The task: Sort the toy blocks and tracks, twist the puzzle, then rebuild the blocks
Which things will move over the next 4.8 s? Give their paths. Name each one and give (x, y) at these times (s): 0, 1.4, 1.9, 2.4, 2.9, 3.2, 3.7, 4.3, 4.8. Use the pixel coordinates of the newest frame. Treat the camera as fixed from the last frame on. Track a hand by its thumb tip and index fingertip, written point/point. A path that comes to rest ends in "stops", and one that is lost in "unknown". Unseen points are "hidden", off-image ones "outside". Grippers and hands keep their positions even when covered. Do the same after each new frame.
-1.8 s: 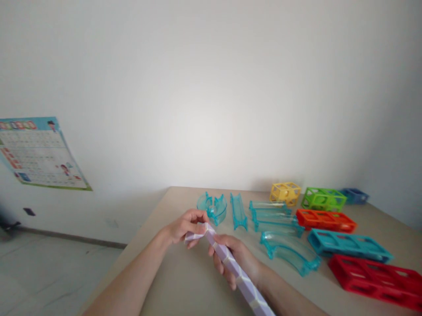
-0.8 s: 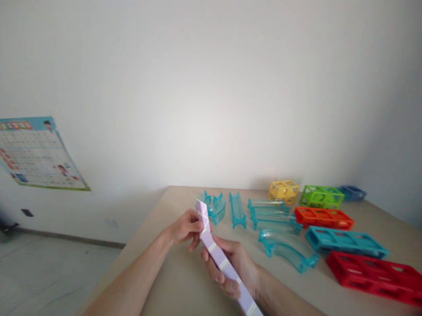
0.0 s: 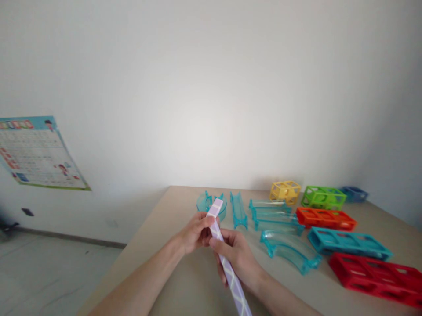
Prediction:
purple and white snake twist puzzle: (230, 276) (296, 237) (297, 207) (281, 205) (254, 193) (256, 201) (248, 208) (252, 195) (256, 193)
left hand: (213, 220)/(214, 229) (186, 196)/(201, 192) (205, 209)/(201, 196) (202, 218)/(201, 202) (198, 212)/(199, 201) (194, 205)/(192, 201) (195, 205)/(189, 192) (199, 205)/(198, 193) (191, 205)/(198, 194)
right hand: (212, 237)/(211, 246) (214, 236)/(216, 243) (222, 205)/(231, 213) (213, 210)/(215, 218) (215, 210)/(210, 210) (207, 205)/(215, 208) (199, 204)/(196, 202) (208, 201)/(205, 195) (211, 200)/(206, 199)

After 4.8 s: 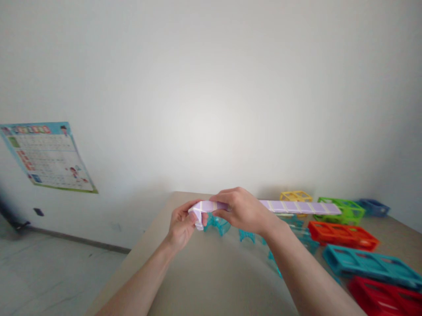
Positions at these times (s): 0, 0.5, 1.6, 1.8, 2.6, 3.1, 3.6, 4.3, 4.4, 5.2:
purple and white snake twist puzzle: (265, 205) (267, 210) (271, 217) (266, 209) (257, 222) (264, 209) (265, 205) (257, 200) (264, 206) (251, 209)
left hand: (195, 215)/(203, 204) (195, 213)/(201, 201) (193, 210)/(200, 202) (194, 209)/(204, 203) (194, 206)/(198, 196) (194, 212)/(201, 202) (194, 215)/(203, 209) (194, 209)/(201, 231) (196, 211)/(207, 227) (201, 209)/(197, 214)
right hand: (216, 211)/(211, 209) (214, 211)/(217, 211) (215, 212)/(220, 212) (217, 212)/(224, 214) (213, 204)/(209, 196) (220, 208)/(212, 204) (214, 211)/(211, 211) (222, 220)/(217, 224) (224, 225)/(220, 229) (212, 210)/(209, 206)

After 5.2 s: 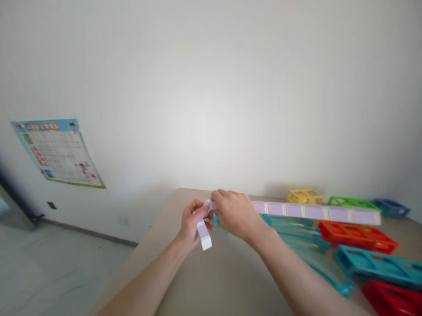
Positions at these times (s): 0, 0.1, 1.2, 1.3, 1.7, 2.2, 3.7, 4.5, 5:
purple and white snake twist puzzle: (260, 208) (270, 213) (209, 207) (287, 232) (261, 202) (218, 200) (220, 208) (227, 217) (251, 234)
left hand: (209, 206)/(204, 211) (208, 206)/(203, 210) (204, 204)/(209, 204) (208, 208)/(210, 205) (207, 212)/(214, 211) (195, 205)/(209, 203) (208, 206)/(209, 205) (205, 230)/(217, 205) (244, 231)/(233, 218)
right hand: (220, 207)/(217, 204) (220, 208)/(219, 207) (216, 208)/(218, 216) (214, 209)/(220, 216) (224, 211)/(222, 215) (219, 201)/(211, 198) (216, 211)/(225, 217) (234, 218)/(219, 208) (258, 237)/(247, 226)

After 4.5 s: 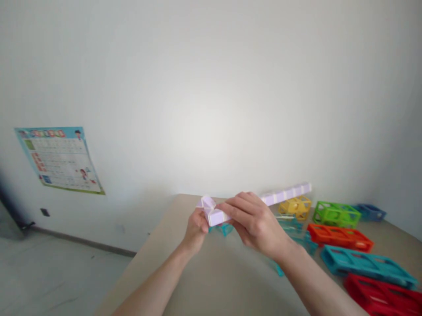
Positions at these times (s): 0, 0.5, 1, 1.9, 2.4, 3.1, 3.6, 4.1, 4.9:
purple and white snake twist puzzle: (223, 216) (244, 232) (247, 239) (299, 253) (295, 249) (246, 240) (244, 246) (243, 234) (236, 236)
left hand: (205, 227)/(214, 207) (238, 231)/(228, 219) (238, 247)/(240, 236) (230, 228)/(233, 221) (228, 228)/(235, 227) (231, 236)/(233, 247) (234, 245)/(233, 259) (227, 228)/(236, 246) (229, 229)/(238, 248)
right hand: (229, 216)/(217, 207) (250, 234)/(240, 224) (250, 245)/(242, 235) (247, 235)/(243, 228) (245, 238)/(243, 234) (253, 243)/(247, 238) (246, 250)/(243, 243) (247, 235)/(244, 227) (245, 239)/(242, 236)

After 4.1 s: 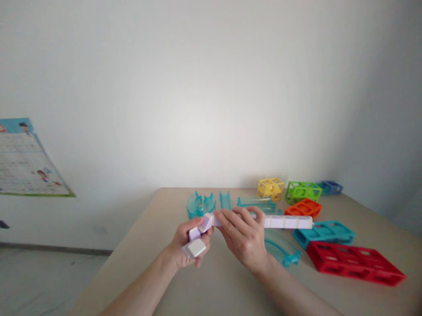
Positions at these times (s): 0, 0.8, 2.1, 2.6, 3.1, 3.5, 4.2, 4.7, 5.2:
purple and white snake twist puzzle: (218, 220) (210, 224) (204, 205) (225, 229) (222, 222) (224, 217) (236, 231) (241, 226) (230, 222)
left hand: (203, 217)/(210, 233) (204, 218)/(211, 235) (201, 214)/(202, 218) (217, 250)/(215, 221) (214, 237)/(216, 223) (214, 231)/(214, 225) (209, 215)/(206, 224) (202, 211)/(213, 214) (204, 214)/(218, 235)
right hand: (221, 221)/(217, 213) (219, 225)/(215, 223) (218, 225)/(214, 218) (230, 210)/(225, 213) (229, 217)/(228, 211) (223, 220)/(223, 216) (221, 229)/(228, 223) (221, 225)/(222, 217) (223, 232)/(219, 222)

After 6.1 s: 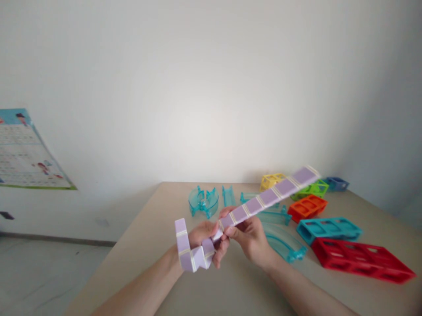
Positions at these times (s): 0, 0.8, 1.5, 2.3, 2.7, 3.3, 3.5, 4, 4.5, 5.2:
purple and white snake twist puzzle: (234, 218) (225, 232) (228, 234) (223, 219) (221, 230) (223, 234) (223, 233) (227, 225) (221, 228) (218, 220)
left hand: (217, 223)/(225, 242) (227, 253)/(229, 243) (231, 247)/(229, 249) (226, 226)/(221, 233) (221, 225)/(227, 235) (227, 233)/(229, 239) (228, 230)/(229, 237) (229, 233)/(227, 227) (216, 218)/(228, 242) (209, 212)/(224, 227)
right hand: (227, 228)/(224, 218) (222, 229)/(220, 232) (229, 219)/(223, 217) (223, 223)/(222, 220) (225, 215)/(226, 223) (222, 219)/(227, 225) (222, 216)/(227, 224) (230, 210)/(232, 226) (228, 223)/(227, 221) (235, 218)/(233, 208)

